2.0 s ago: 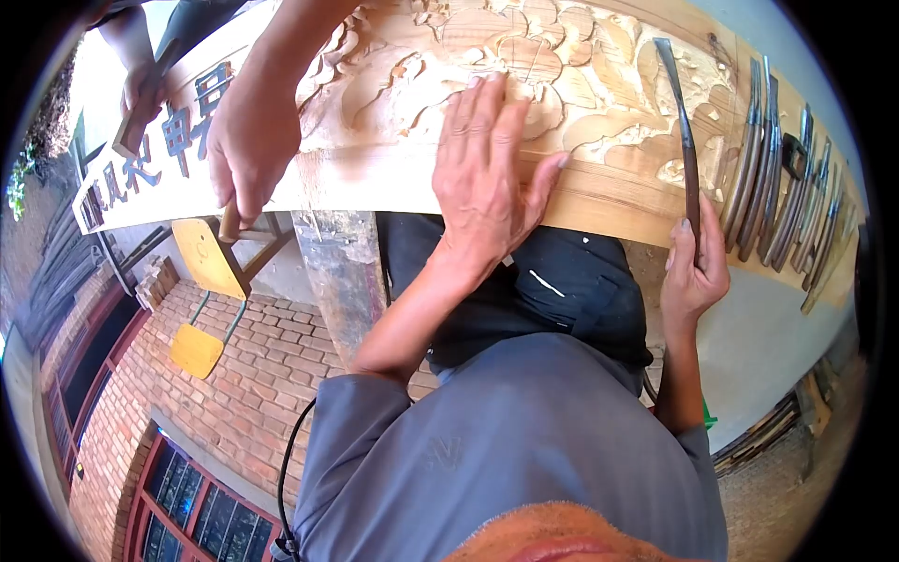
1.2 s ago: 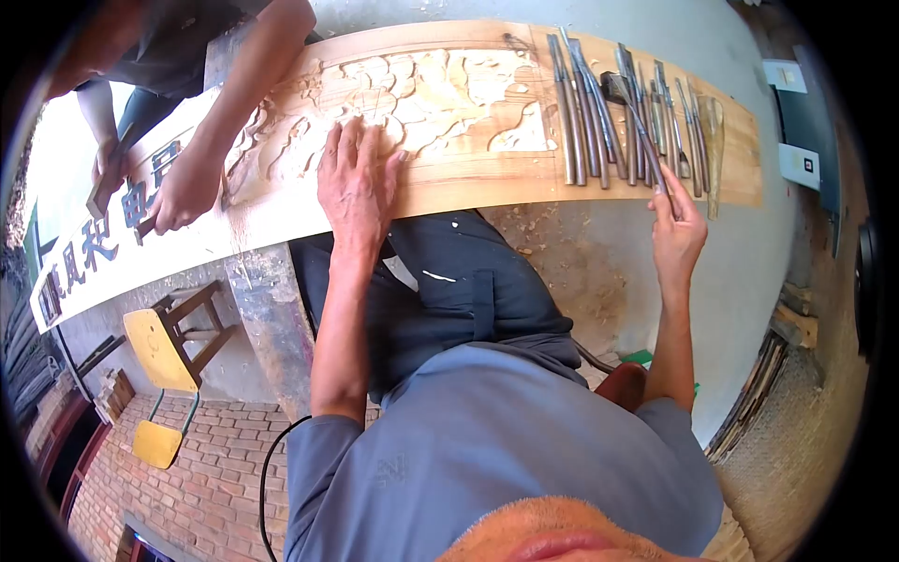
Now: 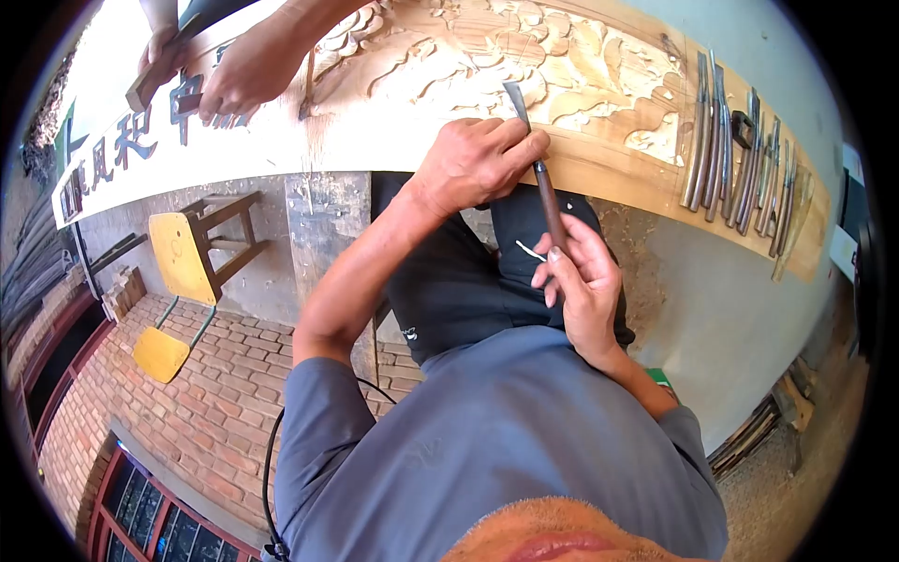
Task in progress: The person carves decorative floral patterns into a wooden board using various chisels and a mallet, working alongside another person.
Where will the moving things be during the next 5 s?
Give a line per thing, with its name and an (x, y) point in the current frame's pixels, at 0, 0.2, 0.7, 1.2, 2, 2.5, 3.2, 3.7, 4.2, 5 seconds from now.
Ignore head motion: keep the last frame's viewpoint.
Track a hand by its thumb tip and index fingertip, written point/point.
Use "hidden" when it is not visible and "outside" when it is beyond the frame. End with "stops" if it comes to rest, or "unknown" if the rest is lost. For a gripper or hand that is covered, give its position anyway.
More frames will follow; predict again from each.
wide flat chisel with dark wooden handle: (544, 183) (522, 177) (509, 178) (507, 171) (510, 176) (507, 163) (518, 178) (514, 170) (519, 164) (501, 180)
left hand: (526, 158)/(541, 140) (504, 152)/(512, 139) (528, 180)/(504, 153) (536, 184)/(497, 151) (538, 187)/(498, 154) (541, 185)/(496, 145) (540, 183)/(503, 151) (538, 177)/(499, 145) (539, 174)/(503, 139) (534, 171)/(489, 154)
right hand: (558, 243)/(554, 210) (535, 225)/(509, 238) (521, 211)/(497, 244) (516, 203)/(500, 242) (516, 211)/(503, 249) (514, 197)/(501, 234) (535, 211)/(510, 245) (527, 199)/(509, 238) (532, 193)/(517, 229) (514, 208)/(490, 244)

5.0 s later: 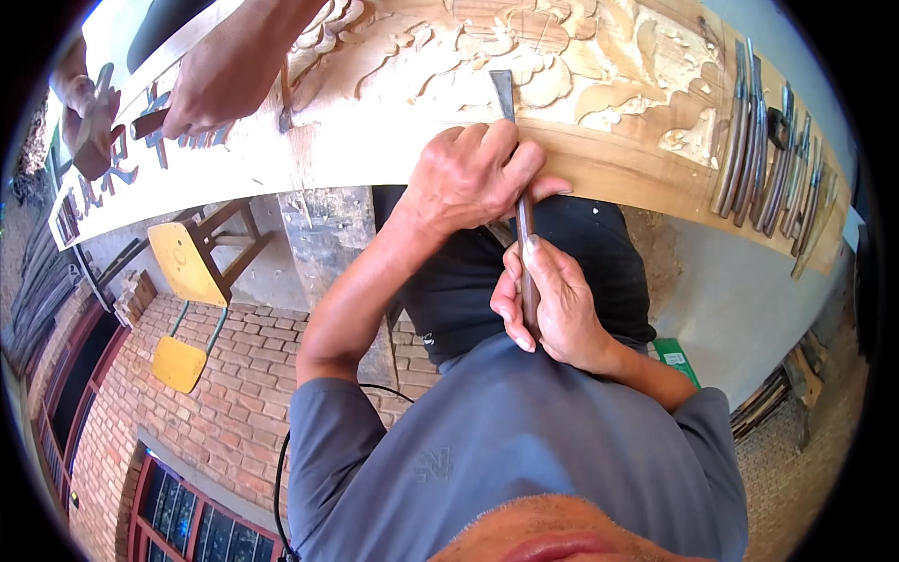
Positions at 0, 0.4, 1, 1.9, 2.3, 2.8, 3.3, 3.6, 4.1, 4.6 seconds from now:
wide flat chisel with dark wooden handle: (521, 197) (515, 196) (543, 172) (559, 193) (556, 180) (560, 192) (554, 189) (551, 192) (537, 194) (540, 180)
left hand: (559, 183)/(507, 166) (556, 175)/(509, 159) (570, 186)/(526, 146) (554, 200)/(551, 165) (551, 186)/(541, 154) (560, 195)/(545, 167) (566, 192)/(538, 165) (567, 201)/(534, 166) (573, 197)/(529, 163) (572, 188)/(532, 149)
right hand: (537, 232)/(510, 271) (527, 231)/(501, 269) (553, 211)/(543, 251) (565, 270)/(570, 214) (565, 254)/(567, 194) (573, 267)/(578, 208) (563, 265)/(564, 209) (555, 270)/(558, 212) (536, 269)/(546, 206) (543, 251)/(546, 188)

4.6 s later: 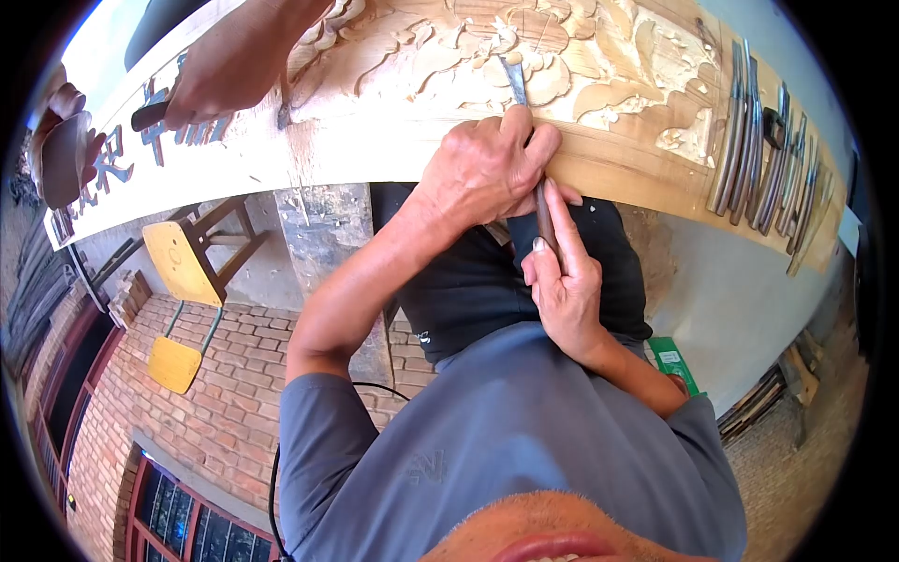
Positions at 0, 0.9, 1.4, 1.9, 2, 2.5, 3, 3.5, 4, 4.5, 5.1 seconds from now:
wide flat chisel with dark wooden handle: (538, 177) (562, 184) (564, 164) (590, 167) (597, 165) (595, 168) (591, 162) (582, 147) (595, 163) (587, 142) (548, 185)
left hand: (570, 186)/(531, 147) (558, 191)/(548, 159) (561, 183)/(554, 131) (605, 206)/(603, 164) (618, 235)/(610, 181) (620, 219)/(596, 177) (623, 215)/(596, 175) (625, 211)/(599, 170) (622, 232)/(614, 176) (623, 220)/(617, 164) (599, 234)/(571, 185)
right hand: (541, 248)/(544, 185) (574, 261)/(574, 201) (581, 240)/(579, 179) (623, 249)/(622, 212) (627, 241)/(627, 205) (625, 239)/(620, 202) (619, 229)/(615, 198) (611, 214)/(606, 190) (631, 225)/(627, 192) (625, 205)/(619, 172) (563, 255)/(543, 237)

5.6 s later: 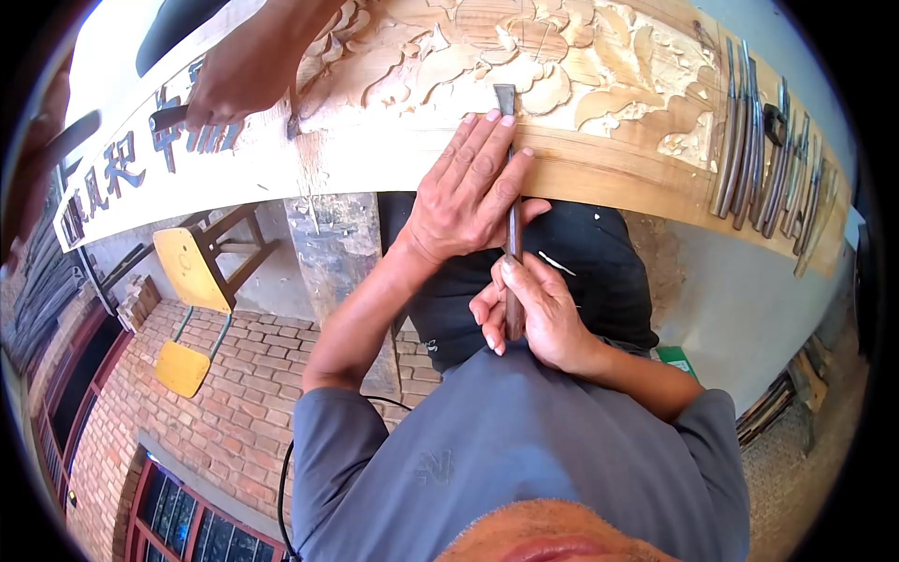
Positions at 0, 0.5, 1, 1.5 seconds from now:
left hand: (543, 198)/(531, 148) (538, 190)/(522, 148) (537, 167)/(524, 134) (550, 169)/(526, 126)
right hand: (509, 257)/(495, 278) (491, 253)/(481, 280) (491, 243)/(481, 268) (504, 243)/(493, 272)

